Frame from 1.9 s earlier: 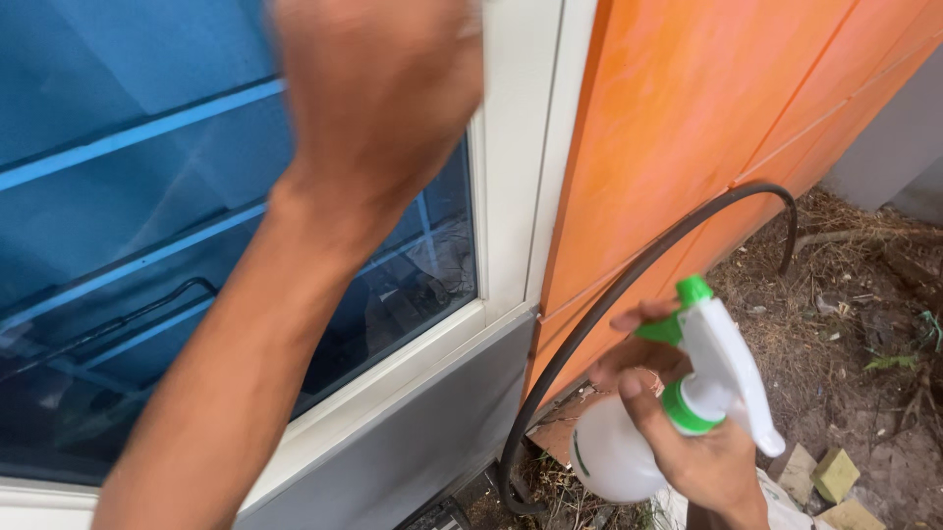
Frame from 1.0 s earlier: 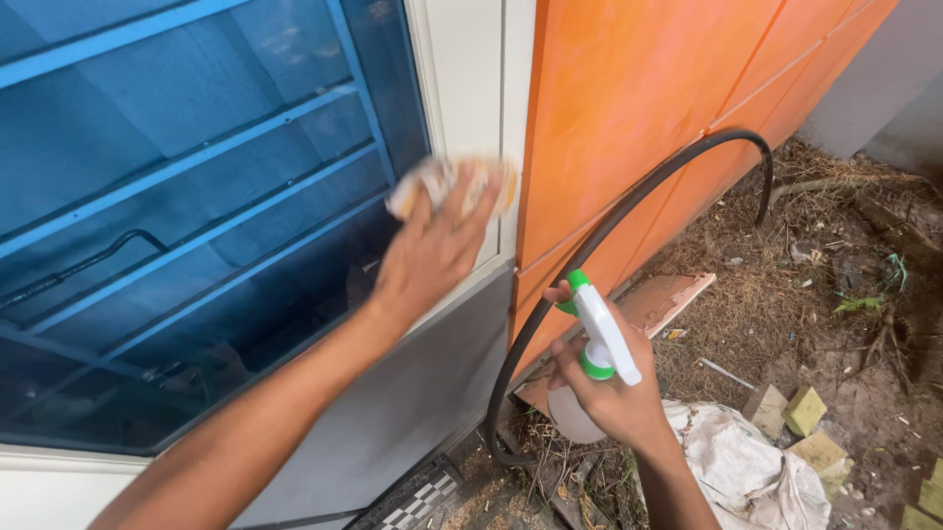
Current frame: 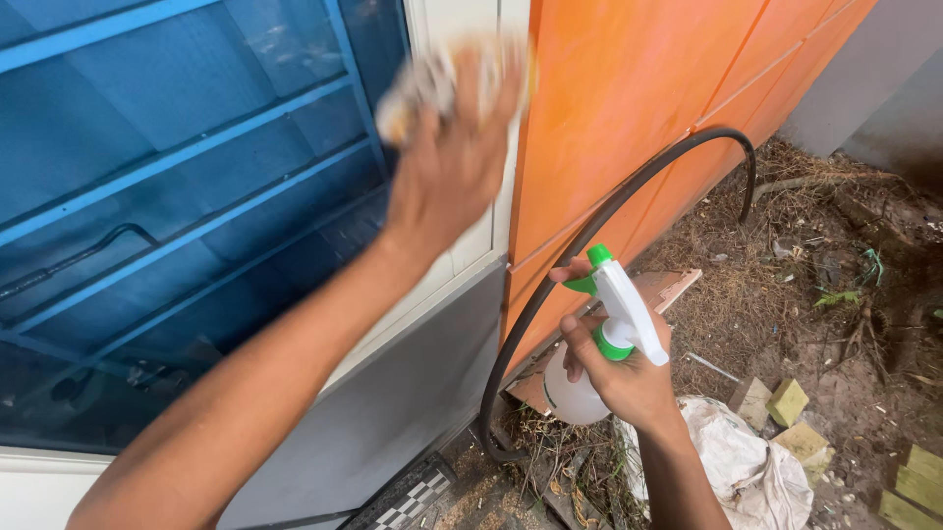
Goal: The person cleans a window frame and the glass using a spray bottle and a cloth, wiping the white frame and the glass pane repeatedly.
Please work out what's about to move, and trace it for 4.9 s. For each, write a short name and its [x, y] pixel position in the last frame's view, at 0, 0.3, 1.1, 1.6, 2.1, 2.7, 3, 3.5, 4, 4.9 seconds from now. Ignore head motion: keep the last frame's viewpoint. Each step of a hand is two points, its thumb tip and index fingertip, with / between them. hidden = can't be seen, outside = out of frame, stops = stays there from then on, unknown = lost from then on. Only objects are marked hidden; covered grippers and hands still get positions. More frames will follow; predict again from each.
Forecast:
white spray bottle with green nozzle: [607, 346] [608, 349] [604, 346] [597, 335] [584, 324] [603, 338] [617, 349] [616, 402] [620, 418] [628, 401]
white and yellow checked cloth: [454, 88] [423, 28] [439, 122] [447, 170] [478, 158] [490, 164] [495, 167] [422, 182] [467, 159] [494, 220]
left hand: [476, 151]/[480, 116] [473, 109]/[475, 67] unknown
right hand: [568, 319]/[581, 261] [568, 322]/[580, 265] [568, 311]/[575, 261] [561, 303]/[568, 256] [549, 289]/[557, 247] [574, 302]/[582, 258] [583, 318]/[591, 276] [581, 380]/[582, 354] [585, 398]/[585, 362] [593, 371]/[598, 333]

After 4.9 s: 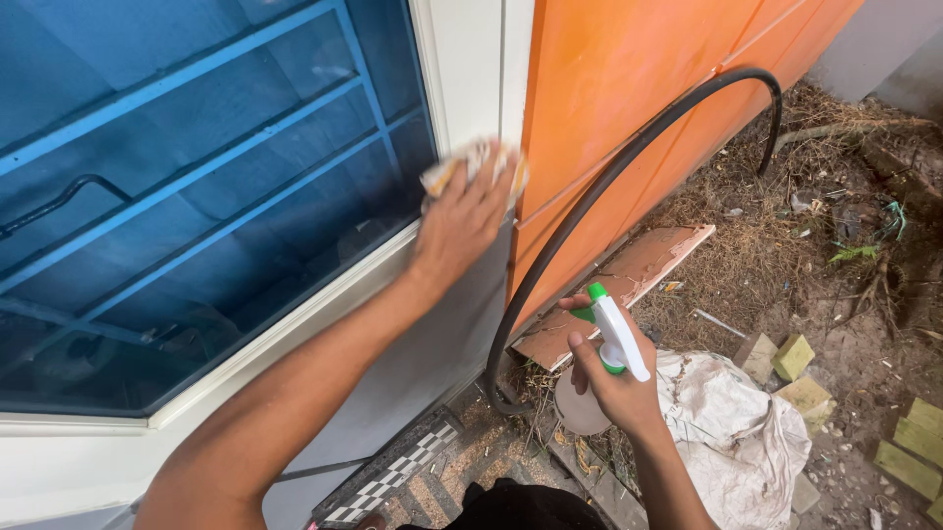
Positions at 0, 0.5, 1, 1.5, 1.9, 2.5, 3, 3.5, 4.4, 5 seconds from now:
white spray bottle with green nozzle: [607, 364] [603, 365] [588, 363] [573, 357] [566, 357] [501, 358] [422, 423] [473, 380] [403, 406] [486, 373]
white and yellow checked cloth: [474, 174] [469, 185] [450, 129] [411, 88] [453, 202] [305, 362] outside [114, 518] [188, 462] [424, 237]
left hand: [488, 212]/[499, 177] [491, 208]/[509, 163] [483, 154]/[483, 117] [455, 124]/[460, 91] [483, 234]/[486, 187] [329, 372]/[335, 353] [153, 529]/[110, 523] [133, 505]/outside [248, 440]/[221, 419] [443, 277]/[439, 243]
right hand: [573, 334]/[580, 294] [570, 336]/[578, 296] [554, 336]/[561, 297] [540, 331]/[550, 289] [535, 330]/[545, 284] [468, 339]/[471, 299] [386, 425]/[382, 404] [445, 359]/[443, 346] [371, 401]/[366, 363] [458, 353]/[464, 313]

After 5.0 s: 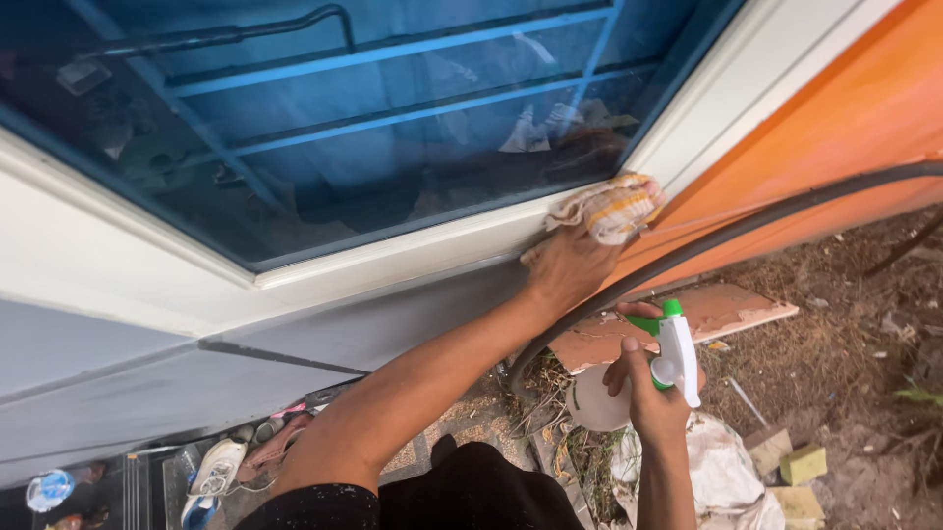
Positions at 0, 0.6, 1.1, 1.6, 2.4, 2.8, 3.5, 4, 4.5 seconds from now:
white spray bottle with green nozzle: [648, 371] [603, 356] [623, 361] [608, 347] [589, 351] [554, 354] [568, 338] [608, 350] [622, 361]
white and yellow checked cloth: [601, 211] [325, 306] [540, 231] [414, 289] [433, 263] [365, 284] [393, 277] [553, 222] [569, 176]
left hand: [600, 257]/[615, 223] [376, 294]/[377, 277] [562, 251]/[576, 224] [462, 284]/[450, 258] [467, 274]/[473, 249] [413, 289]/[406, 258] [431, 288]/[438, 263] [592, 252]/[595, 200] [573, 197]/[625, 156]
right hand: [628, 339]/[645, 305] [580, 329]/[588, 294] [600, 330]/[609, 297] [583, 318]/[600, 274] [565, 323]/[573, 287] [527, 324]/[530, 295] [544, 303]/[550, 274] [585, 314]/[593, 284] [599, 323]/[609, 295]

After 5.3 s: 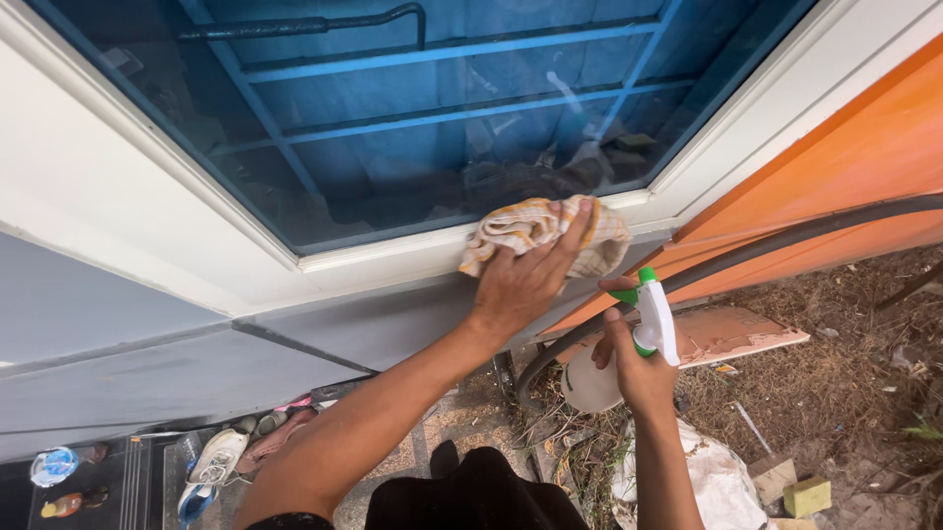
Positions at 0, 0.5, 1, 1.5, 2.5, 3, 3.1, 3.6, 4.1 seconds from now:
white spray bottle with green nozzle: [631, 343] [607, 340] [641, 361] [647, 365] [672, 377] [672, 380] [673, 381] [679, 378] [634, 360]
white and yellow checked cloth: [545, 237] [363, 293] [590, 221] [452, 278] [688, 167] [727, 127] [676, 169] [743, 115] [455, 250]
left hand: [557, 250]/[582, 210] [401, 292]/[391, 287] [594, 241]/[626, 199] [482, 297]/[503, 266] [677, 201]/[735, 166] [729, 160]/[813, 107] [691, 202]/[760, 159] [731, 171]/[812, 107] [484, 272]/[504, 239]
right hand: [611, 310]/[627, 276] [586, 307]/[592, 280] [622, 326]/[637, 294] [628, 330]/[635, 306] [654, 340]/[673, 312] [656, 345]/[686, 310] [656, 345]/[685, 312] [662, 342]/[686, 309] [614, 330]/[638, 291]

